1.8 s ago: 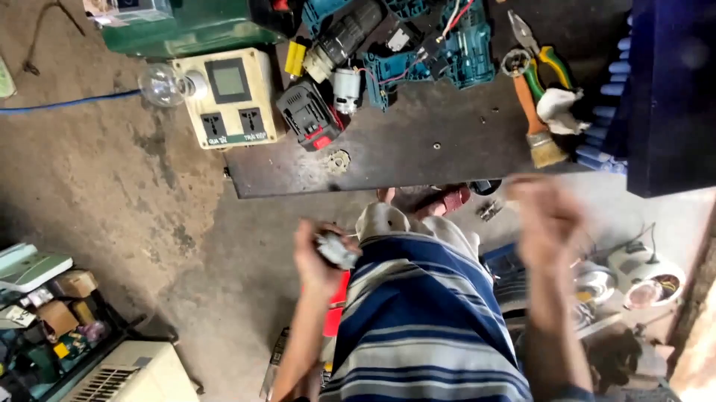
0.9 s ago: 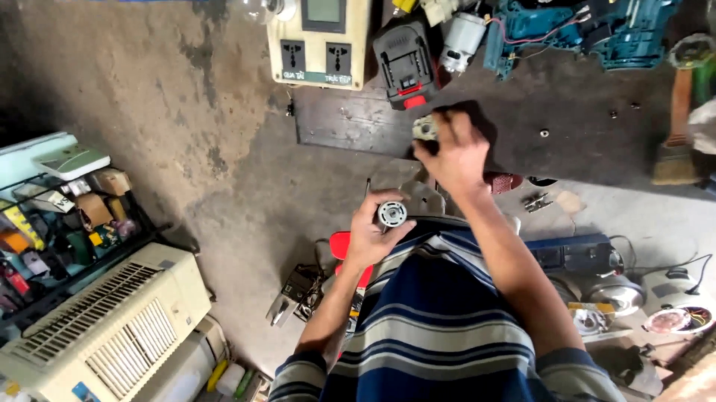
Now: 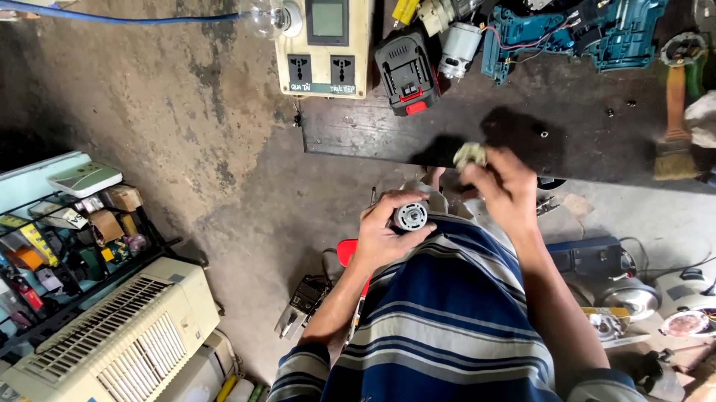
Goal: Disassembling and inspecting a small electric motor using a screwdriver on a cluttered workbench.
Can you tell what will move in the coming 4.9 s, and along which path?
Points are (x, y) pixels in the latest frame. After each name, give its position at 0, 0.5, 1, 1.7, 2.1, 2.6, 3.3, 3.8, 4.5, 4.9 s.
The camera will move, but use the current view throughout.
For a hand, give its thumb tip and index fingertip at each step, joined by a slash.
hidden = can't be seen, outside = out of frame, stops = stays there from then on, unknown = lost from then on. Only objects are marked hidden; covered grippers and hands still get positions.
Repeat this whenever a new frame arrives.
small silver electric motor: (411, 217) (410, 226) (418, 235) (395, 216) (407, 204) (420, 214) (408, 233) (404, 233) (408, 226) (411, 206)
round cream plastic mounting plate: (470, 157) (457, 210) (469, 224) (481, 141) (474, 137) (459, 225) (413, 259) (389, 265) (386, 251) (401, 219)
left hand: (435, 221)/(421, 198) (435, 238)/(420, 208) (446, 244)/(435, 209) (418, 220)/(408, 197) (425, 220)/(416, 187) (445, 226)/(428, 195) (428, 235)/(433, 207) (420, 254)/(427, 204) (434, 233)/(419, 200) (448, 221)/(420, 180)
right hand: (462, 168)/(467, 159) (460, 218)/(464, 188) (461, 227)/(470, 209) (464, 161)/(474, 139) (456, 150)/(474, 127) (451, 235)/(460, 204) (416, 238)/(441, 221) (408, 236)/(443, 225) (402, 232)/(440, 213) (444, 237)/(465, 177)

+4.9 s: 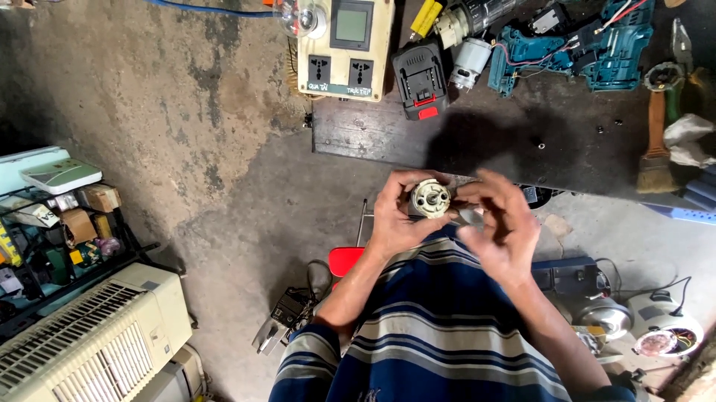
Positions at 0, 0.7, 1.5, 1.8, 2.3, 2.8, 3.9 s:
small silver electric motor: (423, 201) (435, 206) (461, 221) (459, 226) (452, 228) (446, 217) (596, 262)
round cream plastic mounting plate: (431, 199) (435, 203) (468, 219) (465, 223) (461, 225) (452, 216) (600, 263)
small dark screw: (600, 128) (600, 128) (534, 189) (493, 227) (479, 222) (465, 211) hidden
left hand: (458, 216)/(433, 176) (449, 220)/(439, 184) (486, 237)/(479, 203) (489, 244)/(476, 211) (481, 231)/(476, 211) (473, 220)/(468, 201) (610, 280)/(607, 244)
right hand: (458, 227)/(477, 173) (589, 164)/(596, 160) (569, 164)/(562, 164) (497, 236)/(508, 229) (491, 220)/(494, 226) (471, 222)/(488, 202) (651, 277)/(653, 272)

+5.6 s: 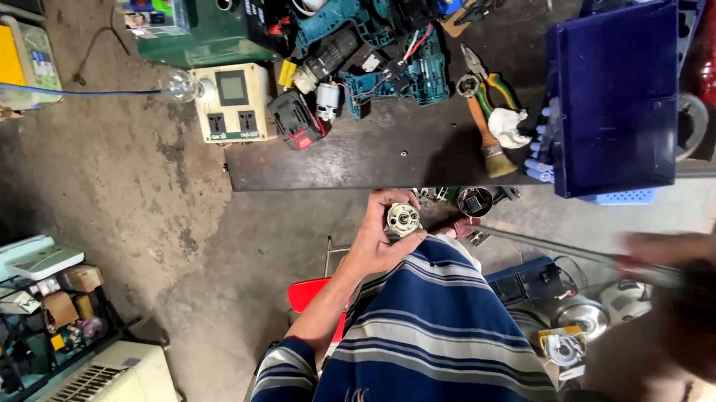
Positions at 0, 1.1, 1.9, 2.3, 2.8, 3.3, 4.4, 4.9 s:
small silver electric motor: (399, 221) (350, 221) (347, 213) (346, 210) (349, 204) (377, 192) (372, 147) (372, 147)
round cream plastic mounting plate: (403, 219) (357, 218) (353, 211) (351, 207) (353, 201) (381, 191) (387, 156) (387, 156)
long screwdriver with clear and red handle: (615, 261) (448, 216) (362, 224) (359, 214) (381, 197) (447, 206) (505, 245) (507, 236)
small dark screw: (458, 124) (458, 124) (458, 124) (458, 124) (458, 124) (458, 124) (458, 124) (442, 154)
left hand: (422, 233)/(405, 202) (383, 232)/(360, 200) (379, 225)/(356, 193) (376, 220)/(352, 193) (377, 214)/(355, 187) (391, 205)/(382, 180) (456, 136)/(457, 122) (459, 138)/(462, 138)
right hand: (664, 267)/(602, 251) (516, 245)/(492, 187) (372, 277)/(383, 208) (373, 278)/(380, 189) (388, 222)/(420, 163) (454, 234)/(494, 212) (535, 267)/(539, 268) (540, 261)/(545, 262)

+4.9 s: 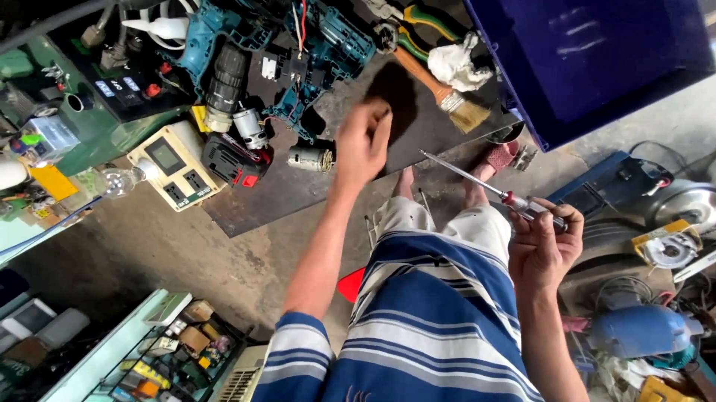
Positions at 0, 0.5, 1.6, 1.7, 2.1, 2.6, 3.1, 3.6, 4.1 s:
small silver electric motor: (308, 159) (308, 159) (308, 159) (308, 159) (308, 159) (307, 161) (304, 185) (296, 191) (288, 196)
round cream plastic mounting plate: (327, 161) (327, 161) (327, 161) (327, 161) (327, 161) (326, 162) (313, 193) (311, 196) (309, 202)
long screwdriver with clear and red handle: (502, 195) (470, 217) (437, 232) (438, 230) (443, 212) (431, 208) (422, 245) (410, 252) (409, 258)
small dark screw: (378, 142) (367, 193) (343, 206) (345, 207) (370, 183) (350, 177) (323, 208) (317, 210) (317, 211)
left hand: (386, 115)/(389, 113) (363, 197)/(365, 190) (339, 208)/(344, 204) (340, 209)/(346, 204) (308, 188)/(308, 188) (302, 150)/(295, 161) (284, 185)/(307, 177) (277, 191)/(296, 178) (276, 195)/(278, 195)
right hand: (550, 216)/(561, 212) (512, 233)/(528, 224) (470, 254)/(488, 240) (467, 252)/(480, 234) (470, 228)/(480, 217) (458, 225)/(469, 215) (451, 270)/(473, 255) (436, 278)/(459, 272) (437, 282)/(452, 283)

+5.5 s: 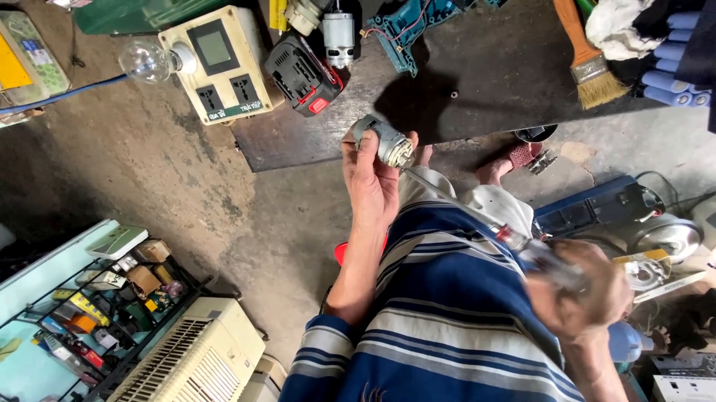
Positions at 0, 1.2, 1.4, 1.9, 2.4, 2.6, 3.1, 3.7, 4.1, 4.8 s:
small silver electric motor: (381, 141) (365, 151) (362, 145) (368, 155) (367, 162) (364, 157) (369, 158) stops
round cream plastic mounting plate: (399, 153) (379, 166) (376, 160) (381, 170) (378, 176) (376, 173) (380, 173) stops
long screwdriver with clear and red handle: (503, 233) (451, 245) (457, 240) (450, 251) (444, 257) (445, 252) (440, 254) (441, 255) (441, 254) (438, 259)
left hand: (371, 133)/(366, 132) (343, 120)/(359, 127) (334, 117)/(355, 123) (336, 126)/(355, 132) (341, 130)/(355, 134) (335, 128)/(353, 136) (337, 131)/(354, 138) (330, 134)/(352, 140) (330, 129)/(351, 135) (337, 129)/(353, 137)
right hand: (530, 262)/(564, 246) (459, 256)/(457, 269) (454, 256)/(473, 240) (449, 267)/(457, 258) (450, 258)/(455, 283) (446, 270)/(463, 255) (443, 269)/(452, 266) (443, 272)/(455, 265) (446, 265)/(453, 269) (443, 268)/(443, 283)

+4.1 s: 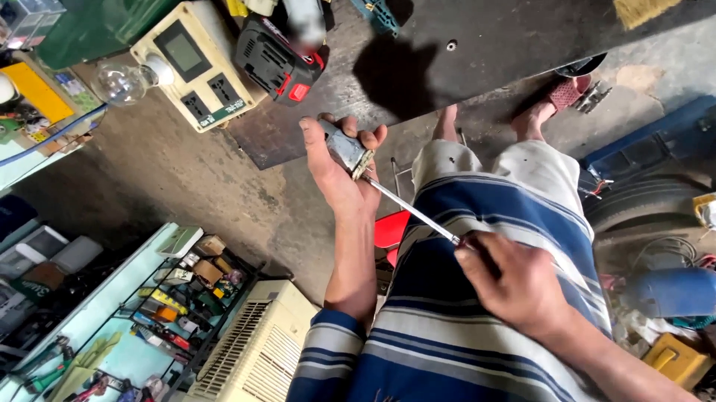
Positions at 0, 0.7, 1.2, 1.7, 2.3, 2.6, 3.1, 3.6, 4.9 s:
small silver electric motor: (346, 150) (347, 151) (337, 152) (344, 155) (341, 160) (349, 168) (345, 185) (322, 193) (335, 170)
round cream plastic mounting plate: (362, 165) (364, 169) (354, 168) (361, 171) (360, 173) (365, 182) (368, 201) (343, 212) (356, 185)
long screwdriver with clear and red handle: (455, 240) (453, 246) (466, 242) (474, 241) (479, 237) (474, 250) (499, 245) (500, 246) (480, 251)
left hand: (302, 125)/(332, 125) (311, 124)/(336, 126) (298, 118)/(330, 121) (310, 122)/(333, 125) (306, 129)/(327, 131) (322, 133)/(334, 138) (331, 149)/(329, 146) (289, 164)/(310, 157) (304, 133)/(315, 129)
right hand: (462, 252)/(471, 255) (459, 257)/(462, 271) (470, 264)/(483, 241) (471, 254)/(490, 236) (477, 255)/(498, 233) (488, 247)/(480, 271) (492, 252)/(513, 237) (491, 261)/(512, 240) (475, 263)/(500, 247)

